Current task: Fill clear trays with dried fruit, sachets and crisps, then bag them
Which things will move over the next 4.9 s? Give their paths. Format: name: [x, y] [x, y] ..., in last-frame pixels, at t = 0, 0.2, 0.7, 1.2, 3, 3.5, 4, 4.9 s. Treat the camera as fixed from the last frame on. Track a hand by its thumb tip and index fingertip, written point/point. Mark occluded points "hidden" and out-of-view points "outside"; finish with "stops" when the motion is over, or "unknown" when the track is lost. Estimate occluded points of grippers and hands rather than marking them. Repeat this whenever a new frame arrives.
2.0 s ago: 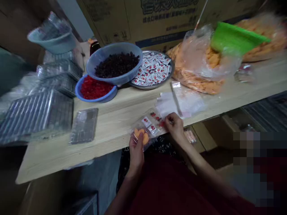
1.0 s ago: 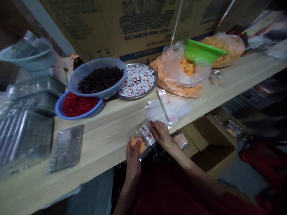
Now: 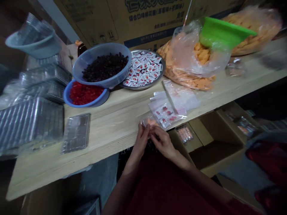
filled clear snack tray: [158, 119] [151, 124] [138, 132] [169, 141] hidden hidden hidden hidden
clear plastic sleeve bag: [163, 112] [156, 119] [137, 129] [169, 141] hidden hidden hidden hidden
clear compartment tray: hidden hidden hidden hidden hidden hidden [6, 138] [118, 129]
right hand: [151, 135]/[149, 137] [146, 147]/[144, 138] [150, 139]/[142, 135] [177, 152]/[175, 130] unknown

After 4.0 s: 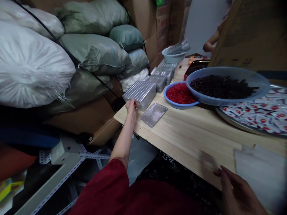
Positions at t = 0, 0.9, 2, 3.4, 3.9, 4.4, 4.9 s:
clear compartment tray: [136, 93] [189, 139] [192, 143] stops
left hand: [135, 100]/[134, 102] [181, 145]/[176, 149] [210, 84]/[210, 82] [215, 148]/[216, 148] [187, 100]/[187, 97] [181, 91]/[179, 91] [217, 93]/[220, 91]
right hand: [219, 174]/[220, 168] [212, 151]/[221, 145] [217, 161]/[219, 153] [207, 167]/[206, 162] [207, 169]/[208, 160] [210, 166]/[211, 159] [212, 165]/[212, 159]

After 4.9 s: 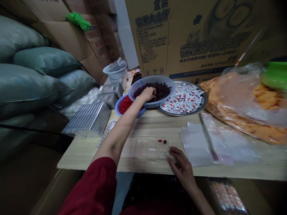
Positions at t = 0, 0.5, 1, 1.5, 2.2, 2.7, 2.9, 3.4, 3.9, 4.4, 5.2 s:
oblong red dried fruit piece: hidden hidden [162, 132] [161, 139] [160, 148] stops
long dark dried fruit piece: hidden hidden [167, 134] [166, 149] stops
left hand: [154, 97]/[155, 95] [160, 94]/[159, 94] [165, 133]/[167, 133] [164, 150]/[166, 149] [127, 109]/[127, 107] [131, 110]/[131, 110] [132, 110]/[131, 109] [130, 107]/[129, 105] [129, 104]/[128, 106] [127, 103]/[126, 104] [157, 152]/[159, 149]
right hand: [171, 159]/[169, 154] [170, 160]/[169, 154] [175, 157]/[172, 153] [171, 159]/[168, 152] [170, 153]/[169, 144] [177, 144]/[175, 138] [190, 122]/[188, 117] [178, 155]/[176, 150] stops

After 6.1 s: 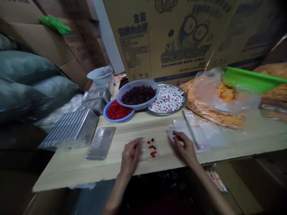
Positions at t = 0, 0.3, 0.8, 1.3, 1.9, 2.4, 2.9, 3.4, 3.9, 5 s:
white sachet with red logo: hidden hidden hidden hidden hidden hidden hidden hidden [151, 137] [143, 155]
left hand: [139, 146]/[141, 143] [118, 146]/[118, 140] [117, 154]/[118, 148] [117, 156]/[117, 151] [117, 156]/[118, 151] [118, 156]/[119, 151] [119, 156]/[120, 151] [118, 155]/[119, 151] [139, 140]/[141, 140] [142, 154]/[143, 150]
right hand: [175, 137]/[173, 132] [178, 114]/[176, 110] [167, 114]/[165, 114] [163, 109]/[163, 110] [164, 107]/[164, 108] [159, 106]/[157, 105] [162, 102]/[160, 99] [167, 99]/[170, 101] [148, 138]/[146, 139] [153, 156]/[149, 153]

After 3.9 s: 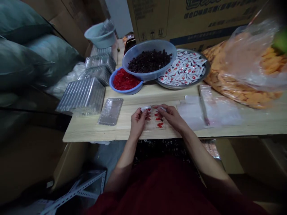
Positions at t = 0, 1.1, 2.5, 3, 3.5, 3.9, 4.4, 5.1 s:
white sachet with red logo: [160, 109] [149, 125] stops
orange crisp: hidden hidden hidden [234, 72] [140, 114] [139, 115] [136, 118] [139, 115]
left hand: [147, 111]/[149, 112] [148, 125]/[149, 121] [128, 124]/[129, 120] [143, 116]/[143, 113] [141, 117]/[139, 113] [137, 117]/[138, 111] [135, 120]/[132, 118] [132, 120]/[133, 116]
right hand: [158, 110]/[155, 111] [160, 126]/[156, 124] unknown

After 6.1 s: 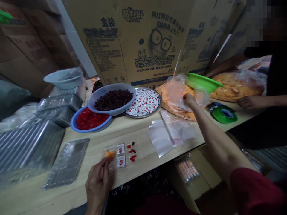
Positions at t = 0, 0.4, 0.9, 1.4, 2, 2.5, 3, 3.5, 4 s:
clear plastic tray lid: [66, 163] [66, 163] [66, 163] [66, 163] [66, 163] [66, 163] [66, 163] [66, 162] [89, 163]
orange crisp: [185, 97] [187, 96] [109, 161] [108, 166] [108, 166] [108, 166] [108, 166] [108, 166] hidden
left hand: [108, 166]/[108, 159] [109, 163]/[109, 157] [112, 165]/[111, 159] [104, 167]/[107, 162] [90, 157]/[87, 152] [81, 156]/[81, 161] [81, 156]/[82, 160] [81, 158]/[82, 159] [96, 182]/[98, 185]
right hand: [182, 93]/[184, 95] [190, 99]/[195, 100] [112, 163]/[114, 158] [110, 168]/[107, 171] [132, 148]/[130, 152] [130, 156]/[129, 157] [129, 159]/[129, 160] [129, 163]/[130, 163] [116, 167]/[116, 156]

